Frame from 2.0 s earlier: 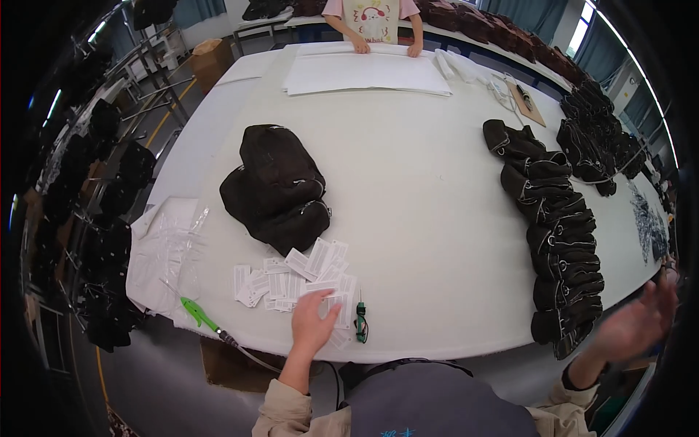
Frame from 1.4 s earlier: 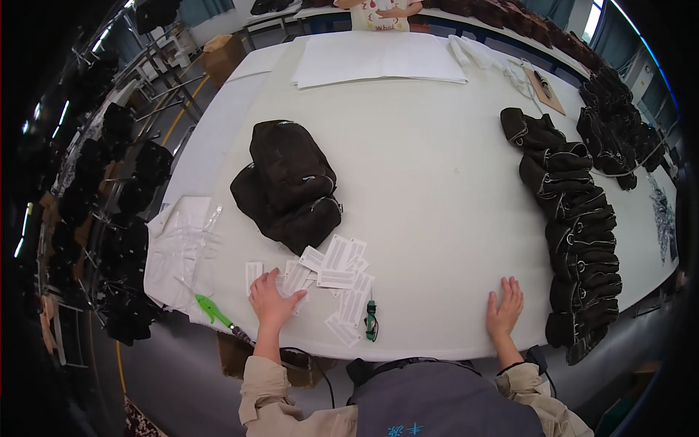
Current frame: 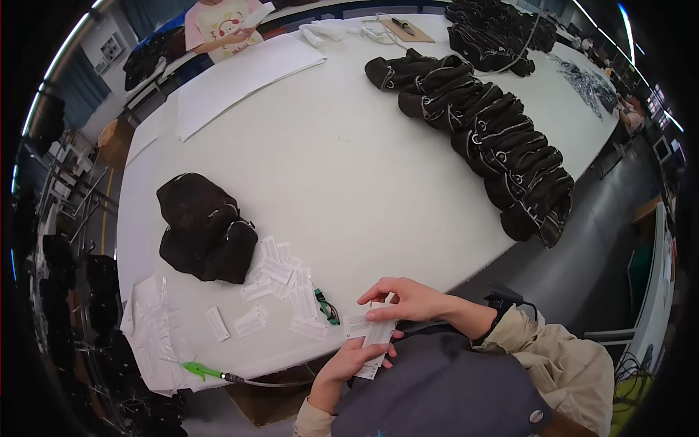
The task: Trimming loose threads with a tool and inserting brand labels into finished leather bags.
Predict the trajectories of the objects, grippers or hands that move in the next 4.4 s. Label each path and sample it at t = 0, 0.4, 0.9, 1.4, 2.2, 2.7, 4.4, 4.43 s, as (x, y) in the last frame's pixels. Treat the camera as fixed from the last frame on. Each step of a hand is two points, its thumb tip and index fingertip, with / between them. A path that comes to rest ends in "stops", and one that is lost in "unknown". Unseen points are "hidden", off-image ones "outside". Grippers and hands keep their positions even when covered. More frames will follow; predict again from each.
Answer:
stack of white brand labels: (374, 336) (423, 341) hidden hidden (565, 169) (559, 186) (574, 141) (573, 135)
left hand: (385, 347)/(393, 335) (421, 328)/(435, 314) (588, 289)/(589, 292) (606, 235)/(605, 240) (543, 159)/(541, 153) (534, 185)/(527, 175) (562, 153)/(536, 134) (563, 146)/(538, 129)
right hand: (371, 315)/(363, 304) (419, 328)/(408, 323) (488, 285)/(485, 280) (542, 244)/(539, 234) (564, 173)/(558, 157) (569, 191)/(555, 165) (564, 149)/(554, 149) (564, 144)/(554, 145)

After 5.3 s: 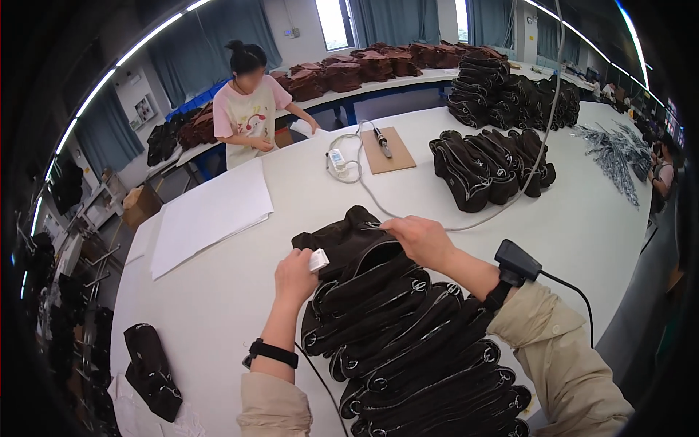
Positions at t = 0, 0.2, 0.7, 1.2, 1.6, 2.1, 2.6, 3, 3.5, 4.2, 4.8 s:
stack of white brand labels: (318, 260) (331, 270) (313, 245) (338, 251) (331, 240) (314, 263) (339, 294) (357, 284) (340, 262) (340, 296) (348, 332)
white brand label: hidden hidden hidden hidden hidden (322, 269) (350, 298) (411, 234) hidden hidden hidden
white brand label: hidden hidden hidden hidden hidden hidden hidden hidden hidden (349, 301) (395, 308)
dark leather bag: (366, 284) (366, 284) (366, 284) (366, 284) (366, 284) (366, 284) (366, 284) (385, 274) (378, 265) (384, 266) (384, 266)
left hand: (308, 268)/(308, 257) (321, 278)/(322, 268) (324, 248)/(317, 242) (334, 252)/(332, 240) (338, 246)/(332, 217) (321, 243)/(333, 241) (335, 267)/(367, 267) (360, 292)/(357, 277) (346, 269)/(338, 266) (342, 271)/(368, 271) (356, 315)/(365, 311)
right hand: (396, 231)/(390, 224) (376, 263)/(368, 261) (367, 265)/(355, 260) (368, 288)/(359, 282) (358, 261)/(353, 256) (339, 274)/(348, 271) (348, 299)/(359, 299) (423, 241)/(421, 237) (400, 287)/(397, 283) (346, 313)/(353, 285) (398, 310)/(398, 314)

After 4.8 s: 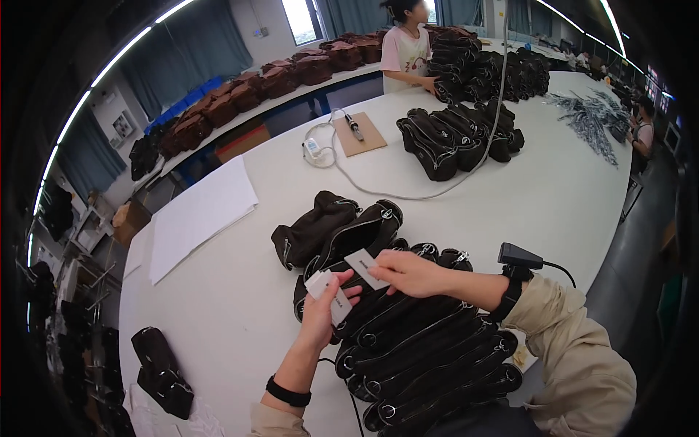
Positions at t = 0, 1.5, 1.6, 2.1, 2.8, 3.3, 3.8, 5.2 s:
stack of white brand labels: (329, 296) (328, 293) (341, 300) (368, 303) (335, 282) (340, 313) (364, 316) (361, 293)
white brand label: hidden (336, 288) (354, 280) (402, 261) hidden hidden hidden hidden
white brand label: hidden hidden hidden hidden hidden (350, 317) (422, 317) hidden
dark leather bag: (382, 304) (382, 304) (382, 304) (384, 290) (378, 284) (393, 293) stops
dark leather bag: (412, 312) (412, 312) (412, 312) (412, 312) (412, 312) (412, 312) (412, 312) (409, 293)
left hand: (333, 279)/(342, 276) (321, 266)/(354, 265) (332, 271)/(357, 272) (369, 309)/(362, 301) (350, 279)/(344, 281) (337, 287)/(366, 288) (386, 316)/(384, 317) (375, 290)/(366, 297)
right hand: (369, 269)/(371, 275) (338, 295)/(341, 288) (353, 289)/(354, 292) (418, 264)/(413, 259) (389, 290)/(390, 289) (352, 320)/(358, 311) (433, 316)/(431, 314) (423, 298)/(421, 294)

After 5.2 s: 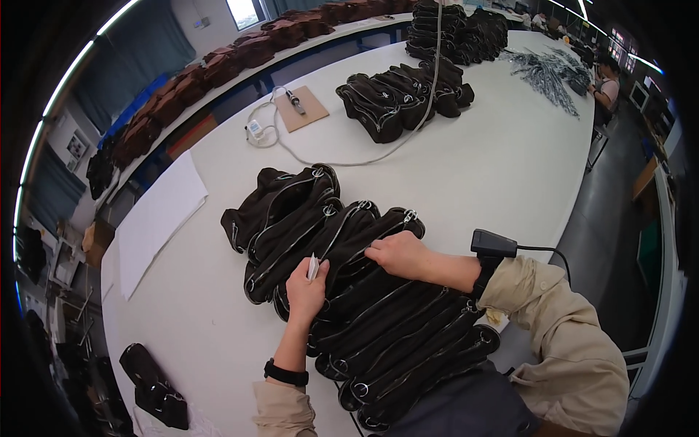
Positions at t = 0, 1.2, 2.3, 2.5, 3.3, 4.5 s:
stack of white brand labels: (313, 267) (335, 321) (343, 320) (342, 321) (340, 324) (347, 325)
white brand label: hidden (357, 309) (394, 305) (390, 308) (403, 300) (390, 277)
left hand: (326, 261)/(319, 270) (330, 294)/(356, 289) (353, 302)/(366, 307) (352, 303)/(365, 308) (348, 304)/(362, 309) (352, 335)/(343, 317)
right hand: (379, 263)/(377, 260) (360, 318)/(363, 312) (396, 307)/(399, 313) (394, 308)/(398, 314) (409, 296)/(407, 308) (397, 283)/(399, 276)

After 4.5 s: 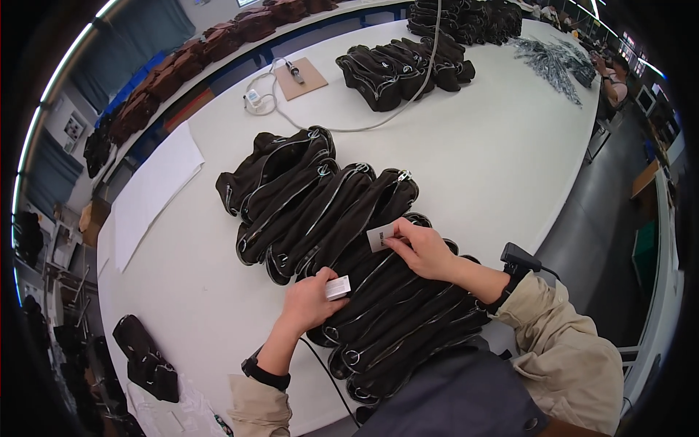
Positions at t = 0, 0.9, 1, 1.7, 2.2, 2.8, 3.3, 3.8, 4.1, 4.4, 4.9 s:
stack of white brand labels: (337, 287) (297, 255) (297, 255) (331, 288) (355, 300) (328, 281) (325, 281) (348, 303) (371, 326) (341, 299) (359, 309)
white brand label: (382, 237) (339, 269) (339, 269) hidden hidden hidden hidden hidden hidden hidden hidden
white brand label: hidden hidden hidden (348, 283) (384, 284) (387, 299) hidden hidden hidden hidden hidden
white brand label: hidden hidden hidden hidden hidden hidden hidden (374, 277) (418, 311) (408, 319) hidden
dark leather bag: (382, 295) (382, 295) (382, 295) (382, 295) (382, 295) (379, 291) (374, 293) (407, 295) stops
left hand: (342, 298)/(334, 279) (309, 256)/(311, 255) (310, 255)/(312, 254) (331, 272)/(354, 258) (359, 285)/(368, 274) (347, 284)/(334, 284) (342, 278)/(336, 282) (361, 285)/(375, 271) (371, 324)/(365, 315) (357, 300)/(350, 303) (370, 313)/(365, 301)
right hand: (389, 243)/(391, 237) (362, 264)/(363, 259) (361, 262)/(361, 257) (351, 295)/(353, 289) (390, 288)/(390, 289) (410, 293)/(407, 293) (394, 291)/(392, 286) (389, 286)/(380, 280) (441, 306)/(433, 301) (430, 321)/(420, 317) (417, 331)/(416, 323)

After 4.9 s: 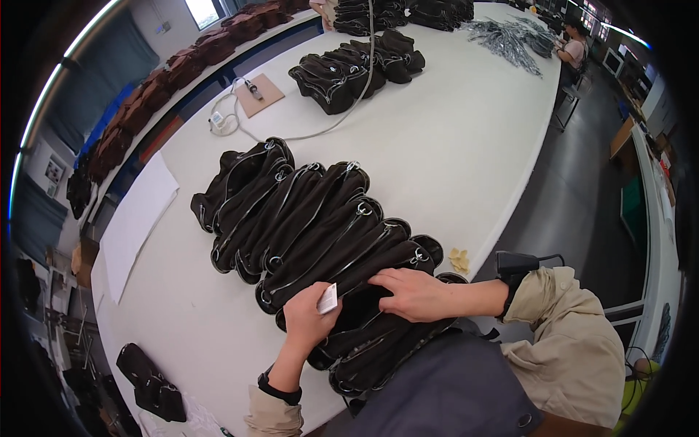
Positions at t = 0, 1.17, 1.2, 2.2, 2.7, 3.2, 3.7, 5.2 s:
stack of white brand labels: (328, 298) (323, 317) (322, 318) (356, 334) (341, 315) (372, 351) (355, 332) (343, 332)
white brand label: hidden (337, 319) (336, 319) (413, 265) (415, 263) (413, 261) (420, 258) (388, 357)
dark leather bag: (363, 306) (385, 289) stops
dark leather bag: (393, 344) (393, 344) (393, 344) (402, 333) (398, 327) (402, 324) (402, 330) (399, 330)
left hand: (340, 301)/(332, 290) (308, 293)/(344, 277) (312, 294)/(345, 278) (370, 335)/(362, 327) (351, 311)/(343, 310) (378, 354)/(376, 341) (356, 335)/(353, 322) (356, 326)/(349, 327)
right hand: (389, 314)/(388, 306) (340, 319)/(348, 313) (343, 320)/(350, 315) (425, 269)/(419, 262) (426, 267)/(423, 261) (422, 268)/(421, 262) (429, 265)/(430, 260) (397, 349)/(398, 341)

